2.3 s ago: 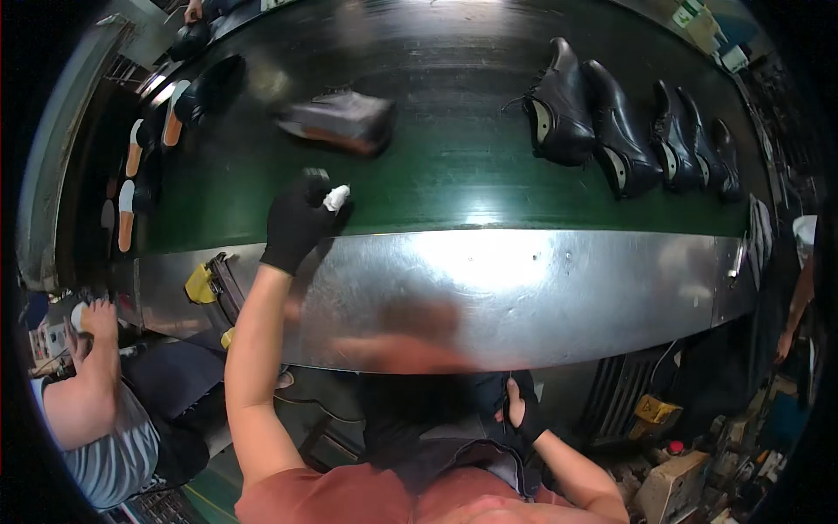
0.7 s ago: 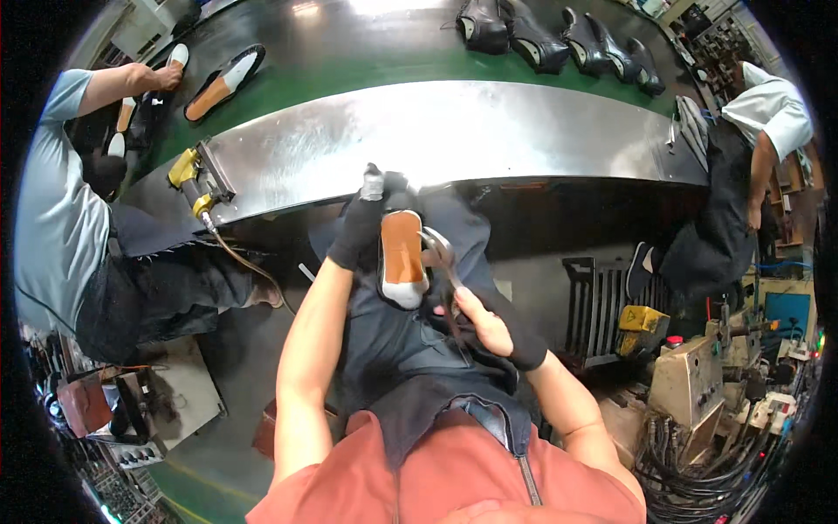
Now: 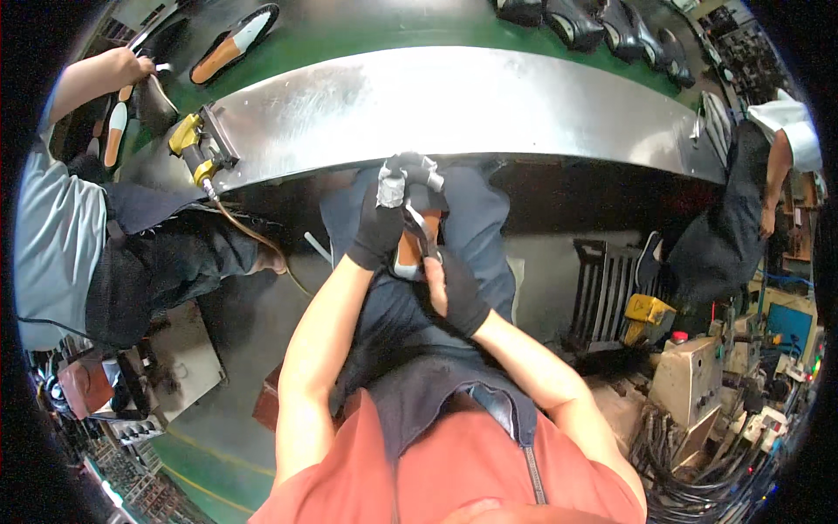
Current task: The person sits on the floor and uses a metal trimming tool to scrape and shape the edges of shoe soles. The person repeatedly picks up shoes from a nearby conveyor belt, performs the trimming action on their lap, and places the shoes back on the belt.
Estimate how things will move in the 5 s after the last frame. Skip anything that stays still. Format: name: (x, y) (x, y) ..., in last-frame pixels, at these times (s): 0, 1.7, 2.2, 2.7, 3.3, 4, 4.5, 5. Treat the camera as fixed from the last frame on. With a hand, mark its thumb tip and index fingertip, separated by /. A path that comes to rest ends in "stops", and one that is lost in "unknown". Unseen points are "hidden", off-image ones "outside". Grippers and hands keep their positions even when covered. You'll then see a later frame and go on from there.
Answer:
metal lasting pliers: (422, 233) (466, 247) (456, 258) (476, 240) (457, 298) (452, 284) (451, 306) (471, 310)
black shoe with tan and white sole: (416, 229) (441, 263) (446, 257) (430, 254) (446, 257) (452, 255) (447, 256) (437, 274)
left hand: (399, 169)/(433, 178) (423, 252)/(406, 224) (454, 290)/(417, 254) (425, 234)/(397, 217) (414, 277)/(448, 275) (438, 306)/(443, 292) (449, 319)/(441, 296) (401, 322)/(386, 281)
right hand: (429, 262)/(425, 268) (480, 251)/(467, 281) (471, 275)/(494, 271) (494, 253)/(526, 246) (474, 309)/(485, 314) (471, 295)/(478, 296) (467, 322)/(487, 319) (490, 321)/(505, 314)

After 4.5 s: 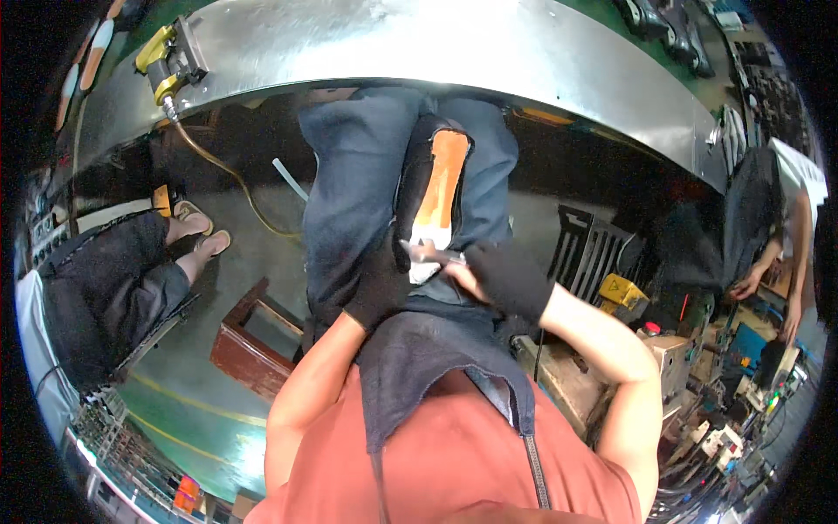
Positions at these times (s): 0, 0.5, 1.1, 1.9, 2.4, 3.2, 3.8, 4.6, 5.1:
metal lasting pliers: (435, 255) (457, 264) (480, 235) (456, 210) (413, 308) (463, 191) (406, 312) (453, 173) (489, 197)
black shoe with tan and white sole: (436, 196) (426, 217) (475, 186) (441, 173) (425, 175) (441, 174) (430, 174) (437, 178) (427, 176)
left hand: (429, 269)/(422, 241) (377, 270)/(364, 218) (453, 242)/(436, 194) (398, 185)/(434, 195) (399, 186)/(396, 159) (433, 205)/(407, 150) (399, 177)/(403, 156) (447, 218)/(437, 165) (424, 195)/(397, 145)
right hand: (451, 276)/(473, 275) (478, 280)/(494, 273) (495, 257)/(501, 261) (476, 222)/(497, 208) (436, 308)/(446, 289) (480, 207)/(498, 199) (443, 292)/(453, 268) (474, 201)/(501, 195) (508, 231)/(520, 242)

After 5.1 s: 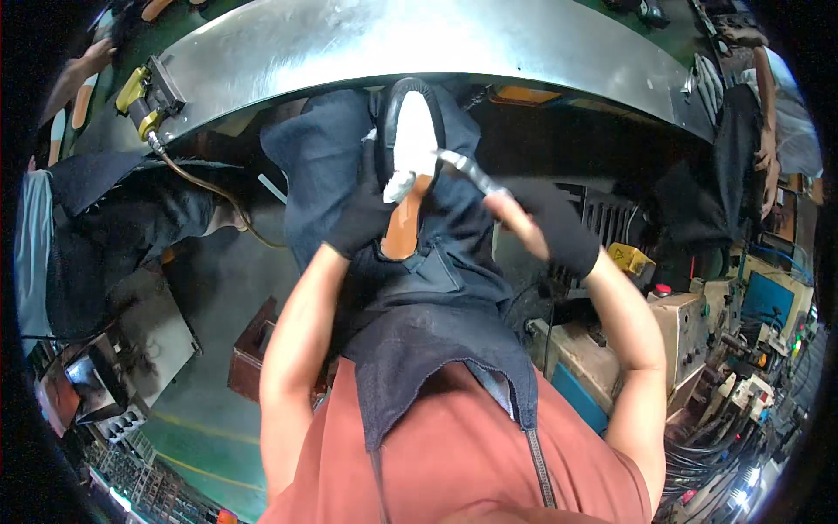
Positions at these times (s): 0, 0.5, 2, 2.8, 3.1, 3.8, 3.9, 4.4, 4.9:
metal lasting pliers: (469, 173) (496, 211) (479, 158) (413, 172) (385, 177) hidden hidden hidden (440, 164)
black shoe with tan and white sole: (410, 168) (382, 176) outside outside outside hidden hidden hidden hidden
black shoe with tan and white sole: outside outside (311, 60) (398, 169) (383, 151) (397, 245) (399, 241) (395, 228) (410, 190)
left hand: (408, 185)/(376, 142) (385, 201)/(366, 159) (238, 89)/(224, 59) (379, 86)/(423, 111) (353, 90)/(405, 121) (428, 329)/(373, 207) (430, 326)/(381, 208) (366, 226)/(367, 190) (390, 175)/(386, 159)
right hand: (492, 203)/(507, 213) (500, 224)/(470, 249) (483, 169)/(468, 195) (441, 189)/(410, 195) (391, 208)/(386, 219) (439, 341)/(441, 314) (438, 338)/(439, 309) (427, 307)/(428, 286) (456, 172)/(448, 204)

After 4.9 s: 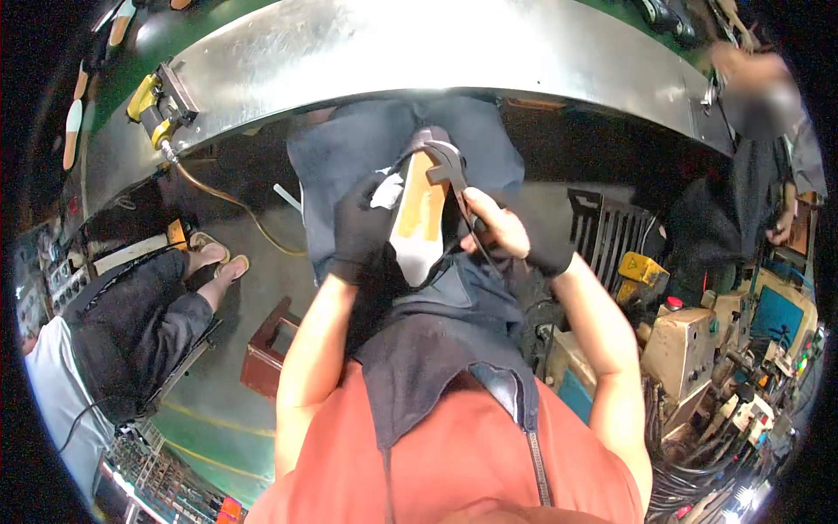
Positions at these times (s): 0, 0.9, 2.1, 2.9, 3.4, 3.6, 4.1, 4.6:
metal lasting pliers: (453, 183) (427, 227) (459, 270) (500, 253) (461, 230) (458, 228) (435, 235) (475, 195)
black shoe with tan and white sole: (423, 210) (421, 201) (427, 203) (430, 191) (457, 177) (447, 172) (416, 181) (448, 183)
left hand: (403, 193)/(399, 175) (422, 206)/(396, 171) (411, 267)/(413, 251) (426, 210)/(391, 162) (436, 246)/(407, 205) (414, 204)/(392, 177) (400, 194)/(389, 165) (456, 214)/(415, 161)
right hand: (469, 193)/(461, 224) (468, 247)/(478, 224) (488, 284)/(499, 277) (512, 284)/(520, 291) (485, 244)/(498, 232) (479, 240)/(498, 240) (463, 250)/(468, 240) (493, 210)/(509, 199)

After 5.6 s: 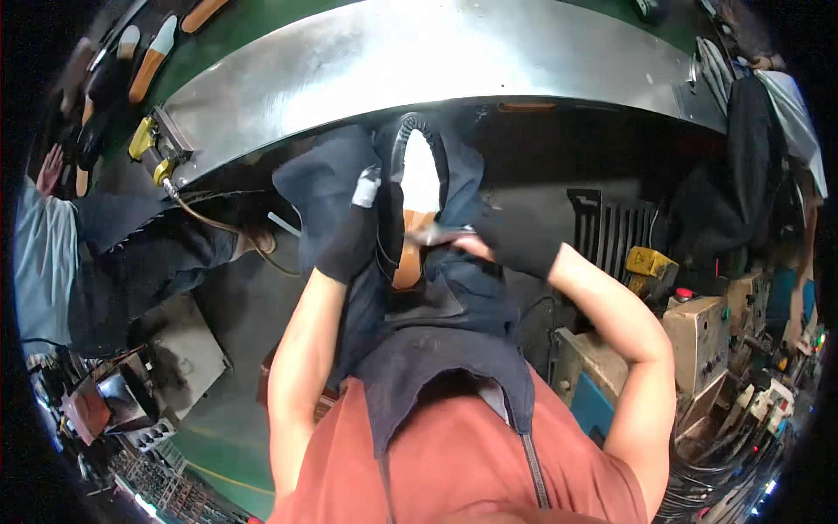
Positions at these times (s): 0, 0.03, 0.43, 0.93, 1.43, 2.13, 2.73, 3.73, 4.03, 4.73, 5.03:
metal lasting pliers: (441, 236) (449, 232) (434, 250) (482, 227) (445, 184) (482, 223) (451, 200) (501, 218) (414, 220) stops
black shoe with tan and white sole: (416, 199) (417, 198) (427, 194) (413, 203) (399, 223) (378, 71) outside outside outside outside hidden
black shoe with tan and white sole: (204, 12) (204, 12) (204, 12) (204, 12) (204, 12) (204, 12) outside (342, 232) (360, 227) (362, 239) (375, 257)
left hand: (392, 190)/(400, 184) (393, 192)/(404, 188) (424, 204)/(398, 171) (418, 220)/(389, 172) (416, 251)/(396, 207) (352, 39)/(349, 21) (226, 1)/(207, 10) (372, 189)/(364, 156) (345, 118)/(398, 145) (353, 214)/(369, 177) (409, 293)/(400, 233)
right hand: (461, 250)/(475, 241) (470, 252)/(484, 244) (453, 249)/(465, 233) (486, 243)/(476, 264) (417, 220)/(435, 208) (490, 227)/(467, 251) (461, 167)/(449, 192) (504, 248)/(478, 272) (434, 238)/(412, 256) (403, 292)/(393, 286) (405, 293)/(391, 281)

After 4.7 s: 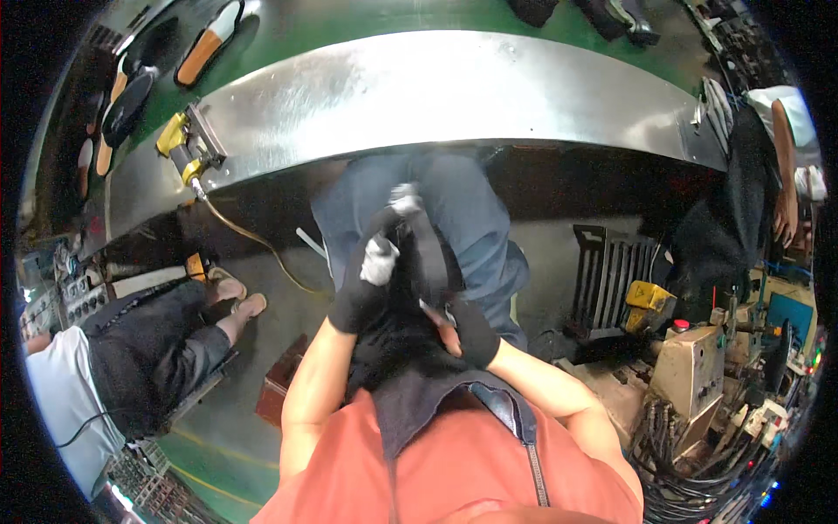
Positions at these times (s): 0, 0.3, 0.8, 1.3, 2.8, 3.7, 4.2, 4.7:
metal lasting pliers: (451, 246) (450, 245) (448, 243) hidden (455, 238) (447, 286) (434, 288) (428, 344)
black shoe with tan and white sole: (422, 262) (423, 281) (419, 238) (425, 275) (437, 240) (444, 238) (438, 228) (442, 237)
left hand: (404, 238)/(417, 205) (447, 315)/(447, 260) (415, 167)/(434, 173) (403, 254)/(413, 220) (436, 247)/(422, 220) (431, 282)/(444, 269) (431, 275)/(428, 268) (444, 299)/(436, 272)
right hand: (432, 315)/(422, 308) (437, 316)/(423, 304) (468, 260)/(444, 276) (424, 327)/(411, 315) (474, 253)/(491, 258) (470, 300)/(484, 295) (459, 301)/(471, 288) (456, 333)/(464, 316)

